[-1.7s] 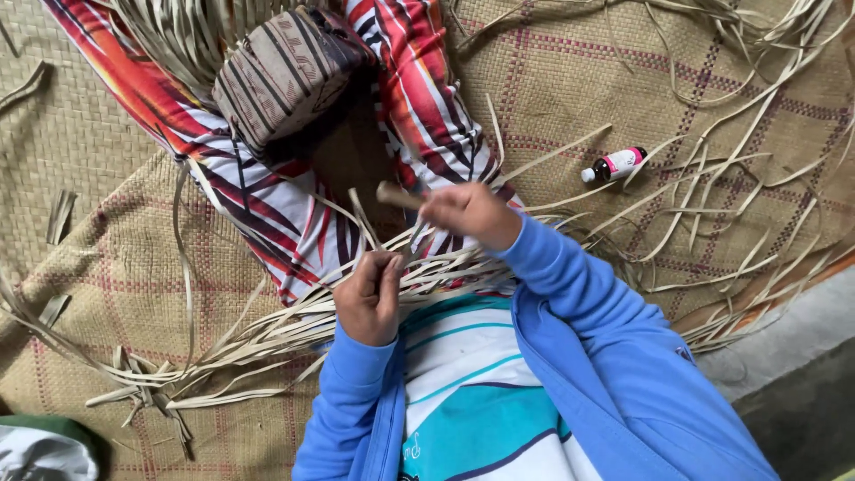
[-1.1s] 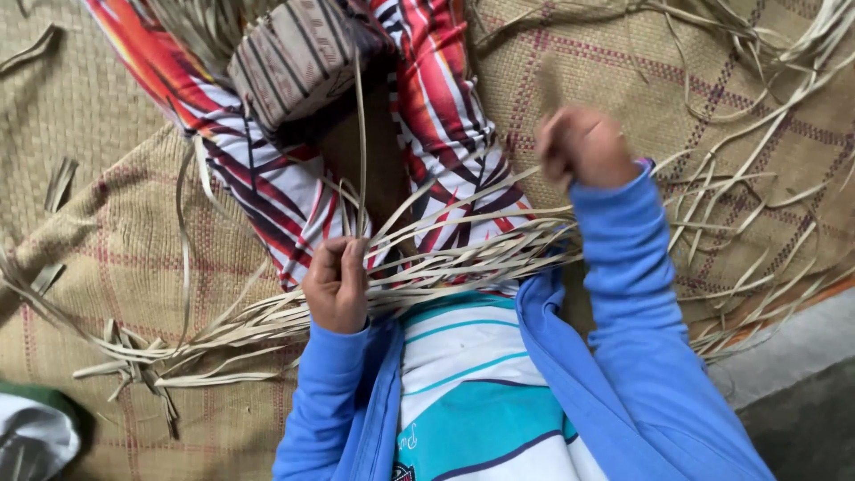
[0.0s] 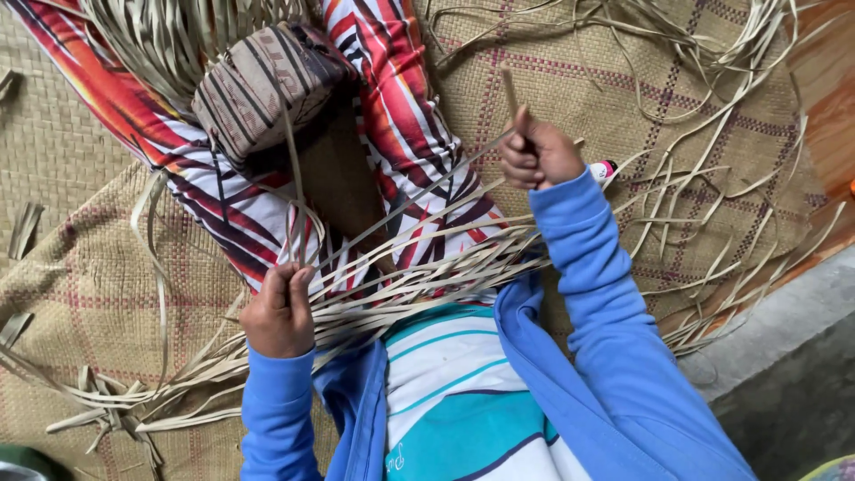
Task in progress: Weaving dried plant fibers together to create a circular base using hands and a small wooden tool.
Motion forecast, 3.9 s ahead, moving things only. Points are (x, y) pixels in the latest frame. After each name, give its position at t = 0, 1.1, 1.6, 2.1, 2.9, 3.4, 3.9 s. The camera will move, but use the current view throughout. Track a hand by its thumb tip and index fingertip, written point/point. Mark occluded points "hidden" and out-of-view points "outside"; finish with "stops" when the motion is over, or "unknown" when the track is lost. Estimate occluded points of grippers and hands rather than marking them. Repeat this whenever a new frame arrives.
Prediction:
small flat wooden tool: (514, 110) hidden hidden hidden (546, 177) hidden hidden
dried plant fiber strip: (401, 211) (473, 179) (313, 255) hidden hidden hidden hidden
left hand: (310, 266)/(309, 272) (313, 276)/(311, 256) (188, 275)/(185, 277) (220, 285)/(217, 282) (114, 338)/(109, 346) (167, 387)/(166, 385) (156, 338)/(137, 324)
right hand: (524, 107)/(518, 150) (622, 100)/(615, 106) unknown

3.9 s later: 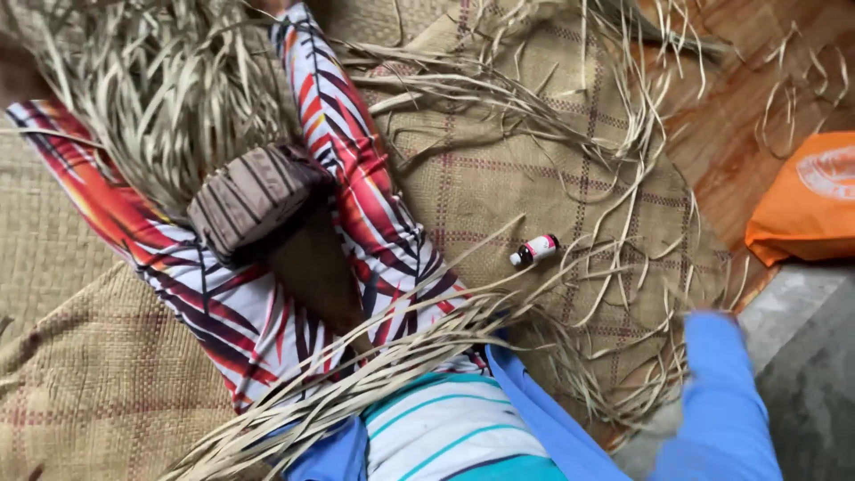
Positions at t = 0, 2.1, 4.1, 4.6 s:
dried plant fiber strip: hidden (350, 250) (318, 204) (390, 291)
left hand: (98, 440)/(76, 426) (172, 303)/(199, 289) (387, 287)/(389, 242) (375, 305)/(389, 284)
right hand: (656, 257)/(656, 245) (509, 196)/(498, 184) (427, 321)/(422, 304) (429, 281)/(412, 266)

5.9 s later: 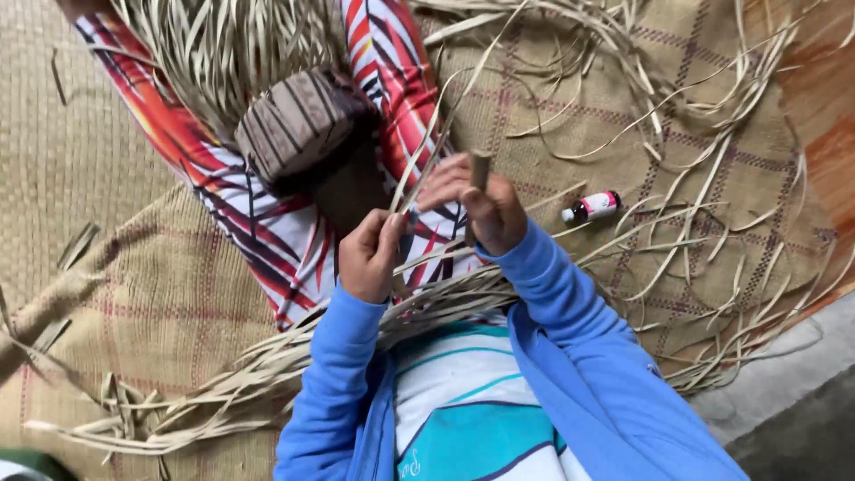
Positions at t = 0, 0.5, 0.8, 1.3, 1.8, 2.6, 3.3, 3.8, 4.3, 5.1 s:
small flat wooden tool: (478, 180) (405, 185) (430, 181) (407, 189) (405, 185) (401, 186) (398, 184) (398, 179) (424, 174) (438, 235)
dried plant fiber strip: (421, 147) (417, 169) (436, 168) (422, 152) (414, 156) (413, 163) (414, 161) (414, 161) (416, 192) (470, 154)
left hand: (395, 219)/(407, 232) (423, 238)/(422, 252) (440, 247)/(420, 264) (430, 238)/(423, 261) (431, 224)/(428, 225) (423, 218)/(428, 220) (435, 221)/(429, 210) (434, 224)/(430, 211) (431, 234)/(434, 221) (445, 262)/(437, 261)
right hand: (480, 191)/(421, 202) (393, 204)/(392, 205) (423, 180)/(409, 206) (406, 249)/(404, 177) (432, 271)/(405, 174) (418, 280)/(399, 177) (417, 278)/(397, 176) (419, 285)/(391, 184) (412, 225)/(421, 169) (412, 242)/(428, 238)

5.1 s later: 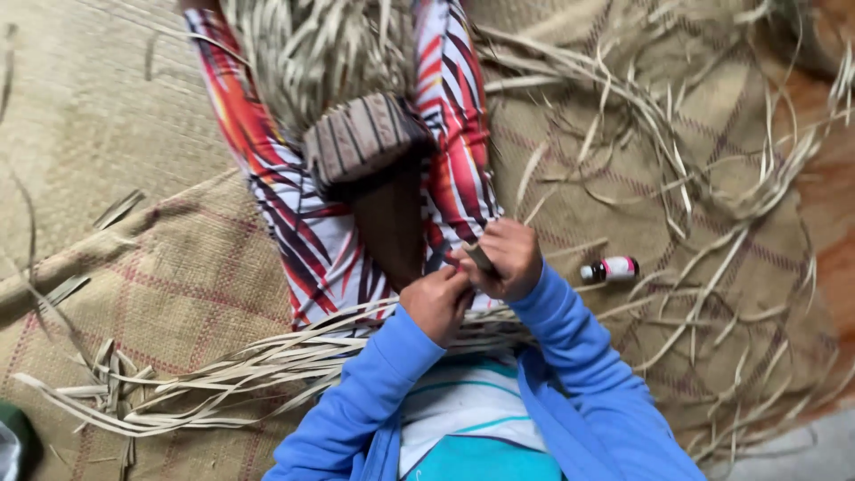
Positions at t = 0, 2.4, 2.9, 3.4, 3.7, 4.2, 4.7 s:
small flat wooden tool: (481, 261) (417, 250) (436, 254) (456, 258) (473, 279) (460, 204) (528, 127)
dried plant fiber strip: (521, 194) (502, 239) (457, 243) (476, 215) (432, 300) (446, 215) (433, 270)
left hand: (473, 290)/(466, 288) (407, 314)/(415, 303) unknown
right hand: (457, 262)/(470, 262) (424, 277)/(433, 268) (562, 157)/(566, 170) (452, 297)/(446, 295) (475, 314)/(472, 309) (458, 228)/(463, 230) (520, 139)/(522, 153)

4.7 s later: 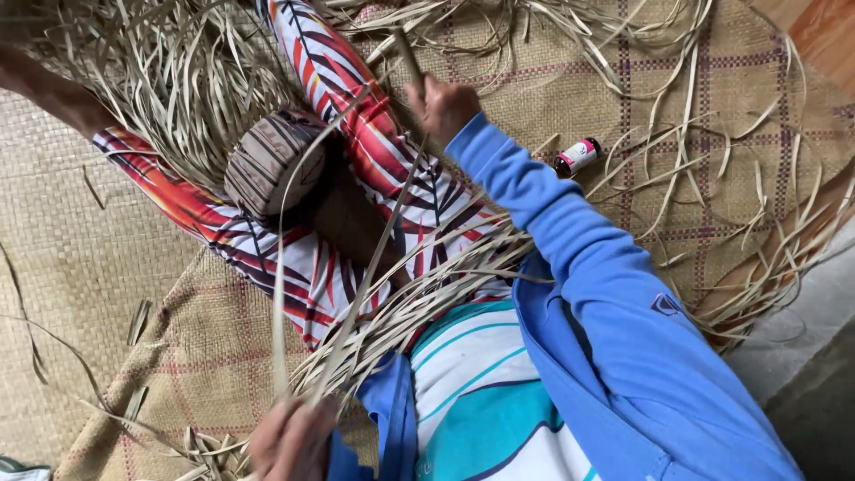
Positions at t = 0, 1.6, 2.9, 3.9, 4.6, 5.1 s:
small flat wooden tool: (412, 67) (481, 21) (370, 269) (371, 264) (365, 275) (369, 242)
dried plant fiber strip: (381, 247) (381, 240) (335, 240) (356, 191) (385, 189) (394, 232)
left hand: (317, 422)/(306, 403) (255, 426)/(259, 412) (352, 350)/(349, 349) (355, 303)/(355, 293) (387, 296)/(387, 292) (352, 276)/(374, 273)
right hand: (410, 82)/(423, 93) (467, 37)/(481, 56) (380, 260)/(412, 276) (386, 263)/(391, 273) (388, 281)/(385, 287) (382, 262)/(385, 272)

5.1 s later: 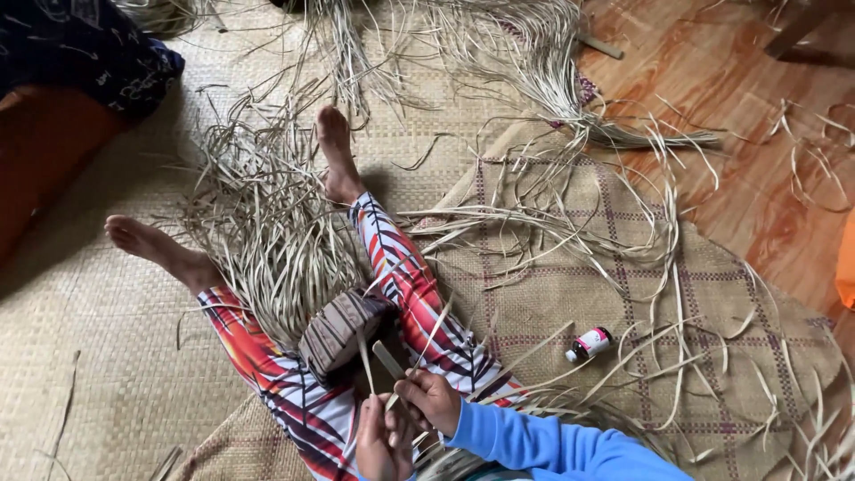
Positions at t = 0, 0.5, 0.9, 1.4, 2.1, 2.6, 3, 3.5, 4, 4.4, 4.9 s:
small flat wooden tool: (393, 366) (384, 369) (363, 356) (339, 323) (348, 374) (476, 331) (354, 347) (352, 363) (418, 412) (442, 359) (384, 344)
dried plant fiber strip: (414, 361) (402, 343) (422, 354) (401, 328) (340, 346) (339, 359) (435, 359) (429, 333) (358, 405) (399, 361) (441, 388)
left hand: (371, 401)/(391, 400) (368, 391)/(361, 371) (327, 369)/(356, 341) (322, 326)/(351, 313) (252, 281)/(282, 288) (166, 348)/(182, 349) (319, 339)/(337, 331) (310, 322)/(330, 321) (195, 344)/(213, 342) (216, 361)/(231, 349) (367, 362)/(373, 357)
right hand: (401, 385)/(402, 397) (394, 383)/(398, 400) (367, 369)/(371, 369) (352, 339)/(345, 338) (361, 378)/(372, 400) (488, 366)/(461, 377) (354, 367)/(357, 363) (366, 375)/(374, 390) (439, 421)/(449, 447) (468, 389)/(462, 394) (392, 369)/(384, 366)

